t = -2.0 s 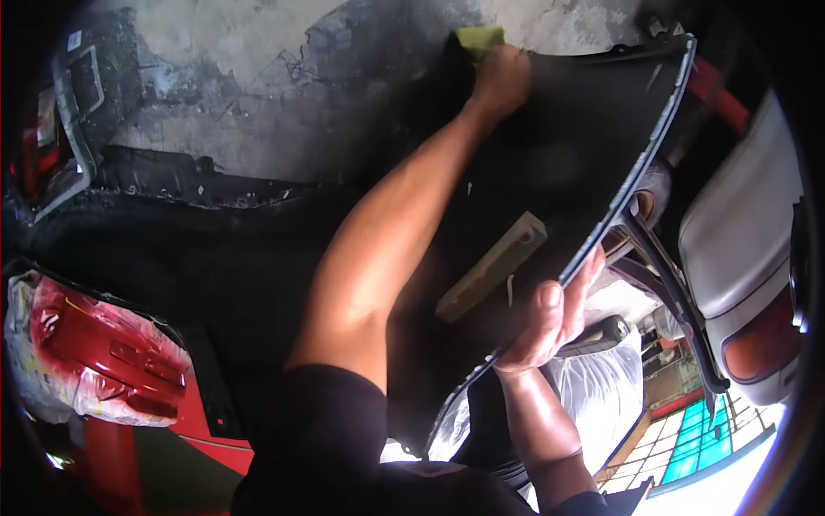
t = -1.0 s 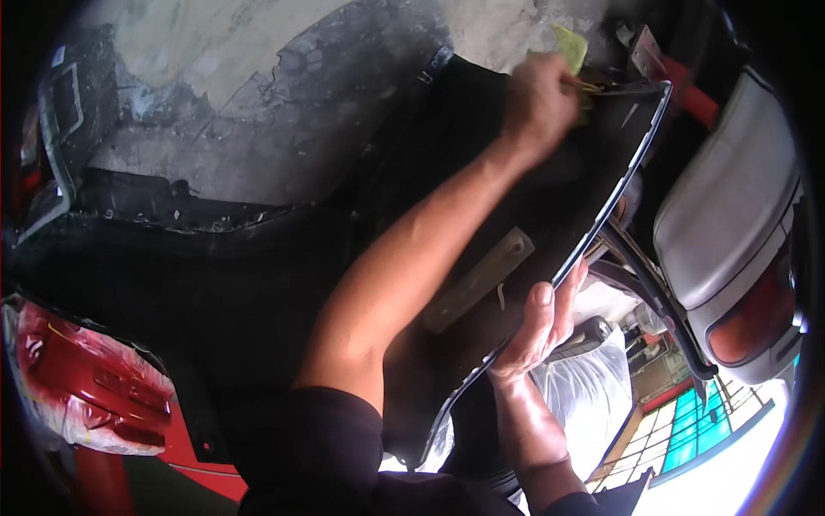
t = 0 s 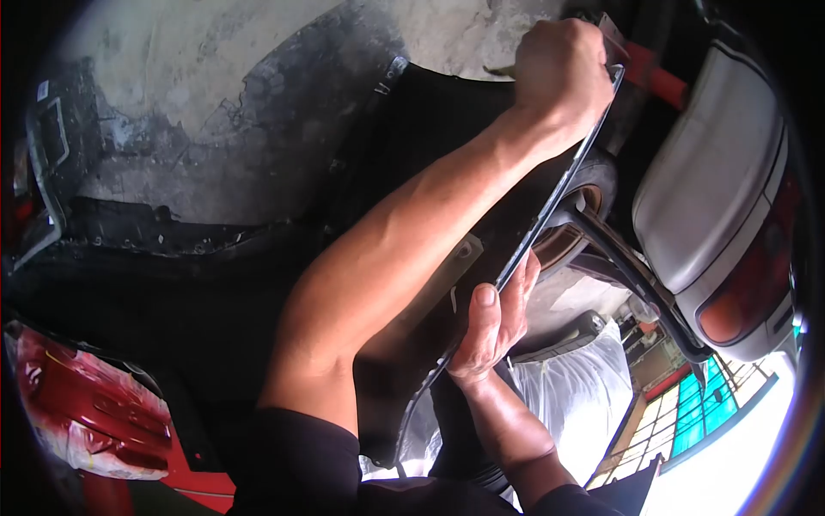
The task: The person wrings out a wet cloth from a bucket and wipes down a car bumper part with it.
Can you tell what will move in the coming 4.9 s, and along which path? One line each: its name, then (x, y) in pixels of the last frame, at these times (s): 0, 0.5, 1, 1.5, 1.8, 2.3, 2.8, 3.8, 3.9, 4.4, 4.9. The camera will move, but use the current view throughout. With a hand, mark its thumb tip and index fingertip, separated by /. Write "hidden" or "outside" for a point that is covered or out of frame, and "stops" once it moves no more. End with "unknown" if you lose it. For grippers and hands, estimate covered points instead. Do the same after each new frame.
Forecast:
yellow-green cloth: (503, 71) (506, 125) (464, 99) (453, 182) (482, 201) (374, 275) (414, 312) (203, 393) (190, 397) (196, 500) outside
black plastic car bumper: (226, 310) (205, 305) (197, 303) (187, 311) (190, 308) (169, 331) (152, 358) (90, 374) (85, 373) (75, 260) (75, 260)
left hand: (592, 62)/(596, 69) (535, 196)/(541, 172) (467, 120)/(461, 98) (446, 191)/(447, 170) (478, 225)/(483, 202) (386, 315)/(390, 301) (413, 372)/(423, 361) (252, 433)/(254, 426) (237, 436)/(239, 430) outside/(218, 508) outside/(152, 514)
right hand: (492, 290)/(508, 228) (497, 286)/(521, 236) (489, 285)/(524, 238) (500, 280)/(528, 236) (492, 293)/(523, 260) (502, 276)/(511, 246) (506, 284)/(512, 241) (484, 293)/(500, 244) (483, 301)/(505, 247) outside outside

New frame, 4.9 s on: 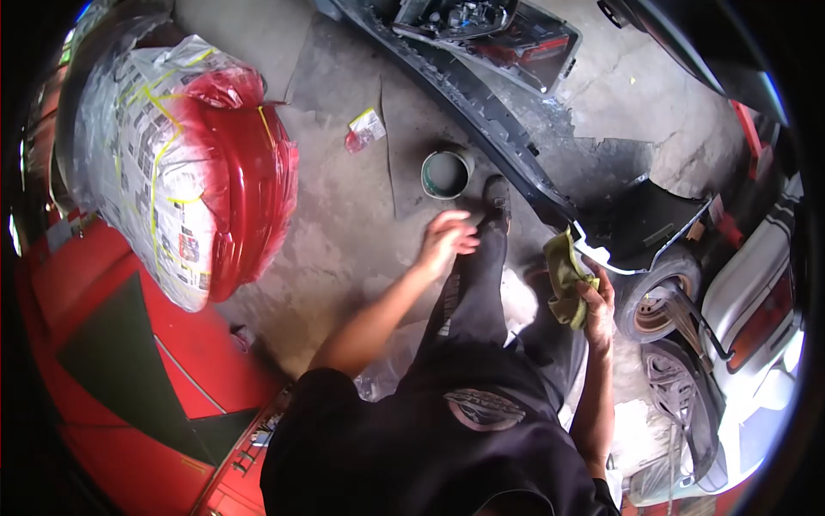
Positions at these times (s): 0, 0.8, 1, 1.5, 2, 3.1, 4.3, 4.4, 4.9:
yellow-green cloth: (567, 277) (483, 350) (423, 317) (353, 174) (424, 55) (405, 46) (401, 58) (368, 24) (383, 32)
black plastic car bumper: (470, 110) (470, 110) (470, 110) (470, 110) (470, 110) (402, 107) (396, 106) (386, 105) (385, 98)
left hand: (461, 234)/(466, 223) (338, 295)/(340, 298) (304, 261)/(306, 261) (245, 137)/(250, 132) (323, 76)/(330, 79) (364, 39)/(371, 44) stops
right hand: (583, 281)/(581, 262) (491, 339)/(490, 334) (421, 313)/(427, 302) (347, 185)/(364, 174) (422, 60)/(431, 56) (402, 58)/(405, 58) (400, 59)/(399, 60) (362, 33)/(365, 31) (374, 36)/(374, 37)

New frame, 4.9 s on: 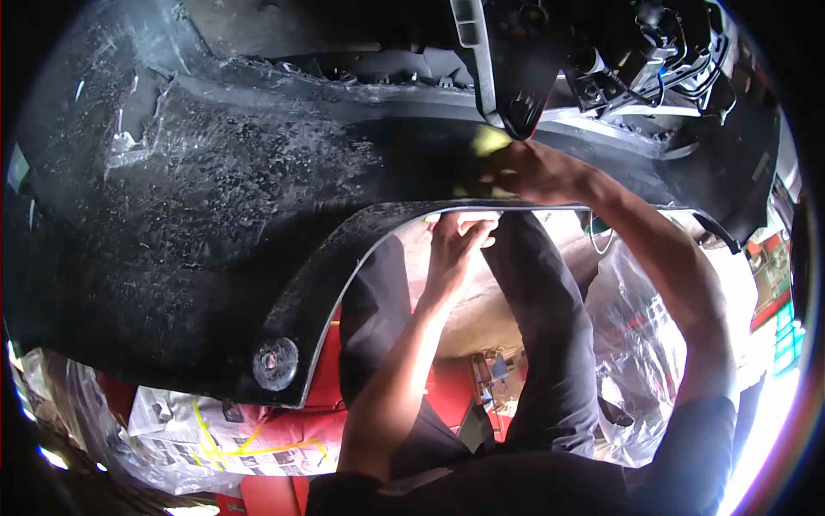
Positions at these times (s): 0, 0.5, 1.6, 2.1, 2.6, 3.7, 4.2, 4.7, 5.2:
yellow-green cloth: (487, 155) (424, 173) (479, 170) (496, 192) (542, 203) (604, 209) (609, 214) (599, 213) (584, 203)
black plastic car bumper: (451, 168) (414, 160) (447, 170) (460, 164) (483, 167) (501, 167) (501, 164) (492, 168) (492, 165)
right hand: (494, 190)/(478, 179) (450, 208)/(425, 194) (506, 219)/(501, 167) (513, 212)/(498, 184) (537, 197)/(533, 189) (605, 183)/(594, 174) (609, 201)/(606, 195) (581, 198)/(566, 191) (569, 192)/(554, 186)

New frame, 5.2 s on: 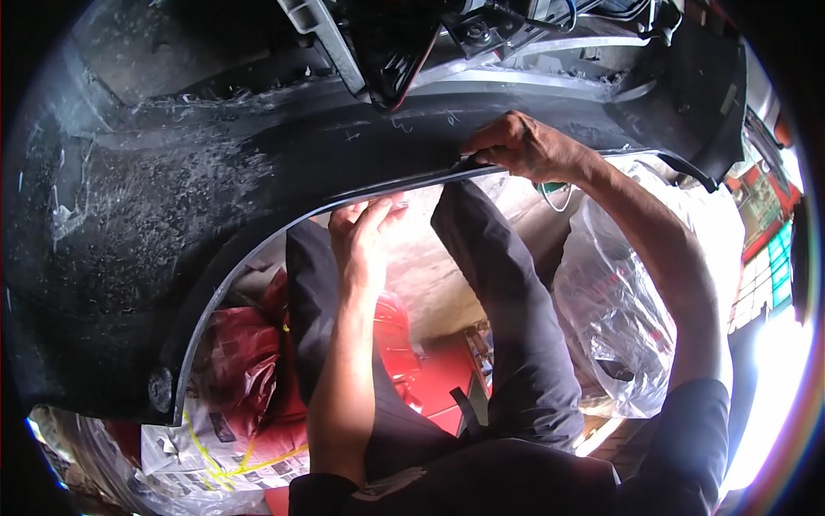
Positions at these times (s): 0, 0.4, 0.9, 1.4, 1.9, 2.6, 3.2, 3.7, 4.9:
yellow-green cloth: (501, 163) (485, 157) (532, 164) (513, 172) (523, 175) (584, 154) (473, 170) (141, 332) hidden
black plastic car bumper: (412, 142) (416, 142) (420, 139) (422, 139) (442, 133) (478, 129) (342, 149) (199, 194) (59, 438)
left hand: (380, 200)/(388, 185) (382, 200)/(391, 186) (383, 198)/(391, 185) (382, 194)/(393, 183) (408, 189)/(419, 177) (413, 186)/(422, 173) (419, 198)/(416, 184) (178, 286)/(186, 261) (81, 434)/(78, 398)
right hand: (479, 155)/(462, 152) (482, 152)/(463, 150) (484, 150)/(463, 146) (489, 162)/(472, 156) (519, 164)/(512, 156) (593, 157)/(589, 152) (501, 176)/(481, 164) (160, 342)/(147, 312) unknown

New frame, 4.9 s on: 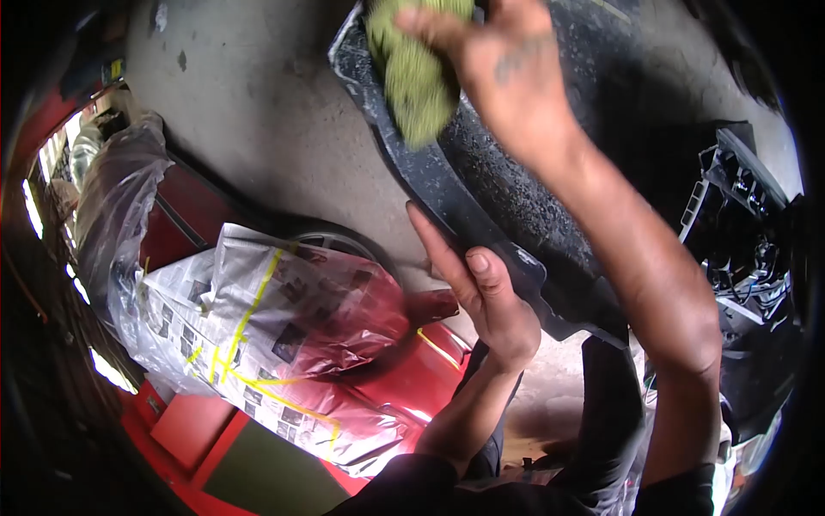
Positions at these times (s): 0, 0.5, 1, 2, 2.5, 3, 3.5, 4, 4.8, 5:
yellow-green cloth: (415, 67) (378, 24) (402, 267) outside outside outside outside outside (381, 47) (376, 53)
black plastic car bumper: (561, 239) (554, 296) (520, 475) (518, 157) (497, 101) (521, 107) (511, 109) (520, 118) (514, 166) (520, 172)
left hand: (475, 251)/(414, 207) (462, 256)/(412, 206) (408, 285)/(336, 230) (397, 54)/outside (383, 84)/outside (392, 84)/outside (379, 91)/outside (382, 89)/outside (400, 85)/outside (411, 69)/outside
right hand: (421, 36)/(413, 12) (371, 8)/outside (380, 200)/(414, 184) outside outside outside outside outside (379, 28)/(375, 16) (366, 38)/(362, 27)

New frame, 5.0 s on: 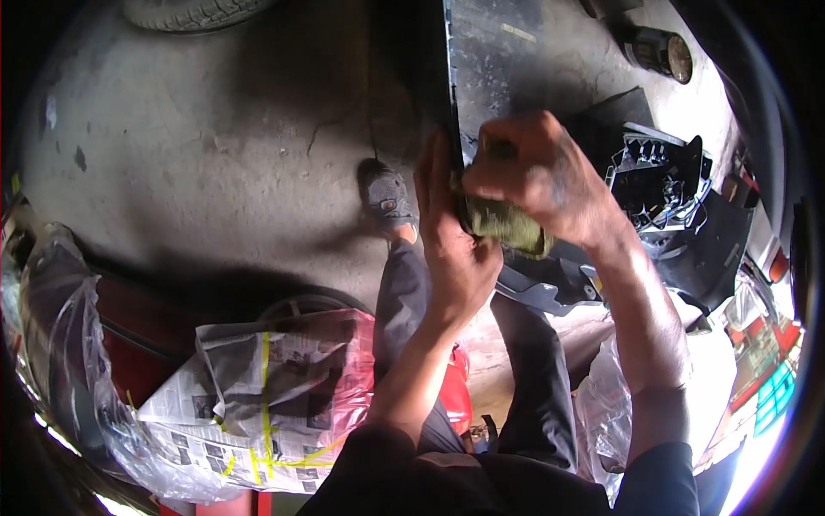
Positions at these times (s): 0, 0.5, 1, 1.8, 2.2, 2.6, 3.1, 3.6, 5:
yellow-green cloth: (505, 219) (503, 220) (466, 65) (472, 29) outside outside outside hidden hidden
black plastic car bumper: (567, 264) (563, 261) (563, 226) (558, 212) (566, 216) (568, 213) (560, 203) (554, 187) (526, 172)
left hand: (490, 205)/(449, 138) (484, 207)/(443, 147) (465, 221)/(445, 134) (465, 221)/(441, 130) (467, 218)/(444, 131) (470, 215)/(444, 131) (479, 219)/(444, 132) (479, 208)/(443, 136) (486, 204)/(447, 139)
right hand: (485, 200)/(478, 188) (479, 201)/(482, 188) (461, 25)/(462, 15) outside outside outside unknown

